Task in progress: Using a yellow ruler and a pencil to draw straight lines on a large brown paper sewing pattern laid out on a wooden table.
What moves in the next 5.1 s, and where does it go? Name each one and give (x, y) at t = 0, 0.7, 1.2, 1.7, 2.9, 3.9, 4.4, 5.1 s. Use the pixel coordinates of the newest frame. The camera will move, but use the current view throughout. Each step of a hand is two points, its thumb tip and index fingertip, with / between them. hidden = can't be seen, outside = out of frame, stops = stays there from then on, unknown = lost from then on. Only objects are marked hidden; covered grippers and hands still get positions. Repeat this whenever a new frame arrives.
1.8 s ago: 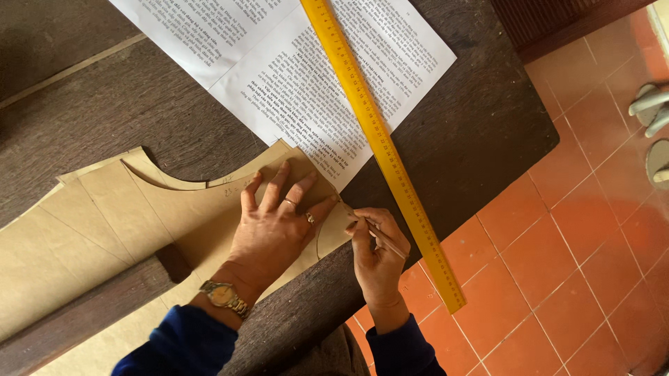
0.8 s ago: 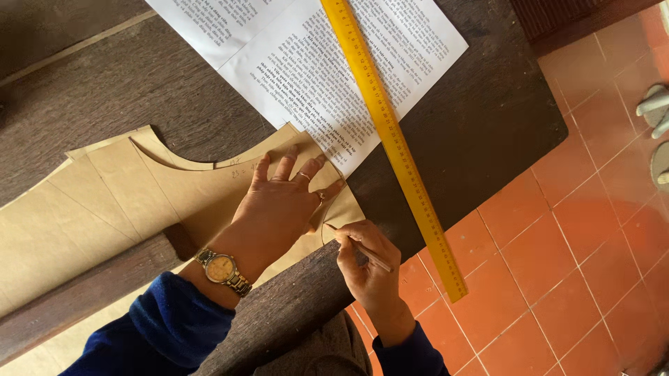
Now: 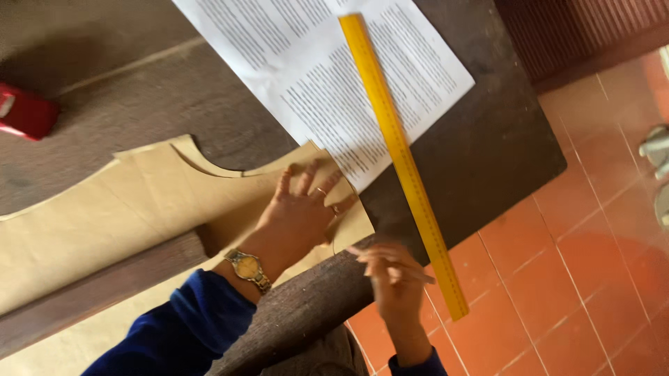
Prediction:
wooden pencil: (391, 265) (375, 231) (303, 206) (213, 130) (202, 127) (198, 126) (203, 128) (197, 123)
left hand: (330, 247)/(355, 195) (198, 358)/(199, 348) (146, 318)/(139, 301) (187, 202)/(171, 180) (196, 191)/(154, 151) (191, 188)/(158, 154) (193, 190)/(158, 155) (193, 190)/(161, 159)
right hand: (375, 258)/(365, 268) (361, 223)/(350, 211) (281, 201)/(272, 189) (193, 130)/(186, 132) (182, 127)/(185, 135) (178, 127)/(182, 134) (185, 129)/(184, 134) (179, 125)/(182, 127)

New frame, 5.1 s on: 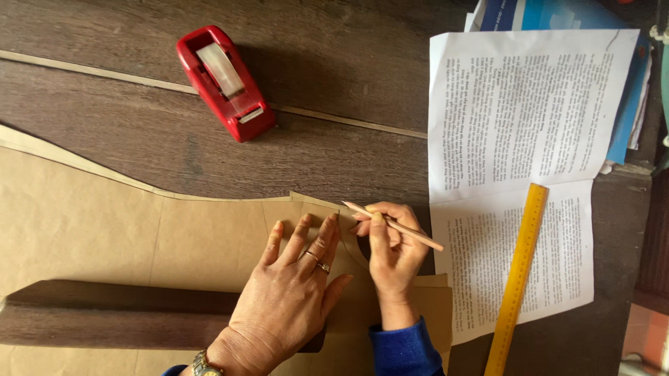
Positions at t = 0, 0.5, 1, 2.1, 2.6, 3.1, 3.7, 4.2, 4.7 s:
wooden pencil: (393, 225) (357, 217) (354, 214) (331, 203) (311, 198) (311, 198) (311, 198) (350, 204) (355, 204)
left hand: (349, 280)/(336, 230) (340, 279)/(335, 226) (322, 270)/(307, 222) (322, 276)/(316, 245) (321, 278)/(320, 249) (321, 277)/(320, 244) (322, 277)/(321, 243) (320, 268)/(316, 256) (322, 270)/(318, 257)
right hand: (377, 215)/(372, 212) (340, 209)/(333, 208) (337, 207)/(328, 207) (309, 200)/(303, 200) (292, 197)/(285, 200) (291, 197)/(284, 198) (291, 196)/(284, 199) (330, 195)/(325, 198) (337, 196)/(329, 201)

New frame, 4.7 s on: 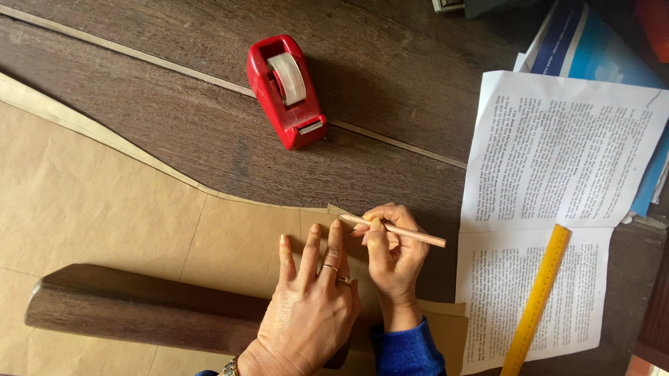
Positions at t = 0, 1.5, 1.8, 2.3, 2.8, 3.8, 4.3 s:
wooden pencil: (393, 229) (435, 236) (518, 337) outside outside outside outside
left hand: (351, 290)/(345, 275) (354, 284)/(342, 257) (353, 283)/(339, 248) outside outside outside outside
right hand: (377, 218)/(366, 221) (422, 228)/(415, 221) (503, 316)/(495, 304) outside outside outside outside

